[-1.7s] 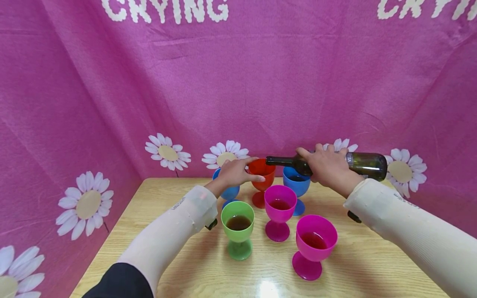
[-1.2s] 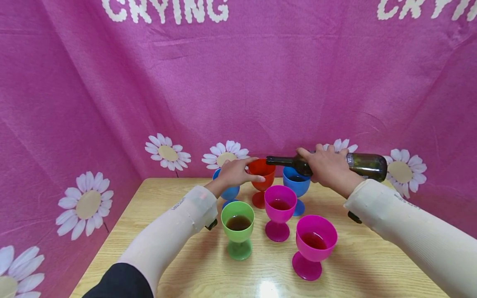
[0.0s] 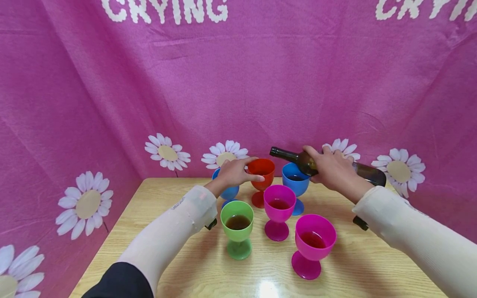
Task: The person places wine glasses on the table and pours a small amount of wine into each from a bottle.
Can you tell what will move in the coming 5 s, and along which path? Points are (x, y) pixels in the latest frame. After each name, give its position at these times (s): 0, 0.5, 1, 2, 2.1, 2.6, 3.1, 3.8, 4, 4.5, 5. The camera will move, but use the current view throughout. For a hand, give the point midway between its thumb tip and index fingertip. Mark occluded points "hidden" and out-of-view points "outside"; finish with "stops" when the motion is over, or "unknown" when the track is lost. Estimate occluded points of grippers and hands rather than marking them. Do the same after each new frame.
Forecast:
dark green wine bottle: (328, 166) (328, 168) (328, 172) (337, 188) (338, 189) (344, 192) (348, 194) stops
left hand: (263, 167) (263, 167) (264, 167) (263, 167) (263, 167) (263, 167) (264, 166) (263, 165) (262, 164) (257, 162) (242, 166)
right hand: (306, 163) (309, 164) (316, 166) (332, 175) (334, 176) (342, 180) (347, 181) (347, 182) unknown

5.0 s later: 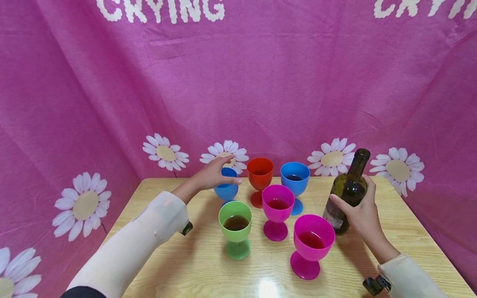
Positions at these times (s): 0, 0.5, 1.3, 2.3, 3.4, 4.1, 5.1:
dark green wine bottle: (347, 194) (347, 194) (348, 193) (338, 177) (300, 162) (288, 159) (286, 162)
left hand: (240, 167) (232, 172) stops
right hand: (346, 182) (346, 182) (345, 182) (331, 166) (282, 159) (269, 163) (268, 166)

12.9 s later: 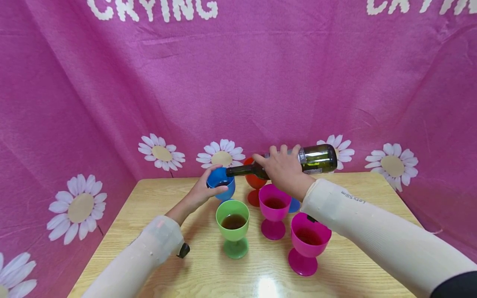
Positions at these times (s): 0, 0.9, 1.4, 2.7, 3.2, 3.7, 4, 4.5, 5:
dark green wine bottle: (282, 163) (283, 163) (282, 163) (285, 165) (290, 163) (299, 162) (305, 164) (314, 163) (323, 169)
right hand: (266, 167) (267, 168) (267, 168) (268, 166) (273, 164) (280, 161) (288, 159) (302, 157) (312, 158)

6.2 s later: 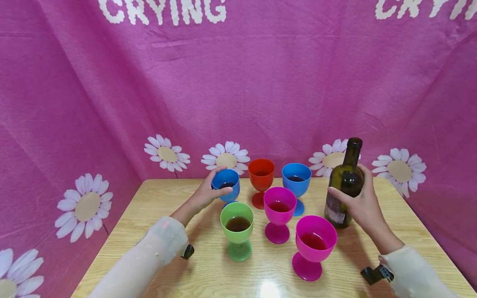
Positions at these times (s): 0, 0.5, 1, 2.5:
dark green wine bottle: (345, 185) (348, 191) (351, 193) (351, 193)
right hand: (342, 173) (344, 178) (349, 180) (349, 181)

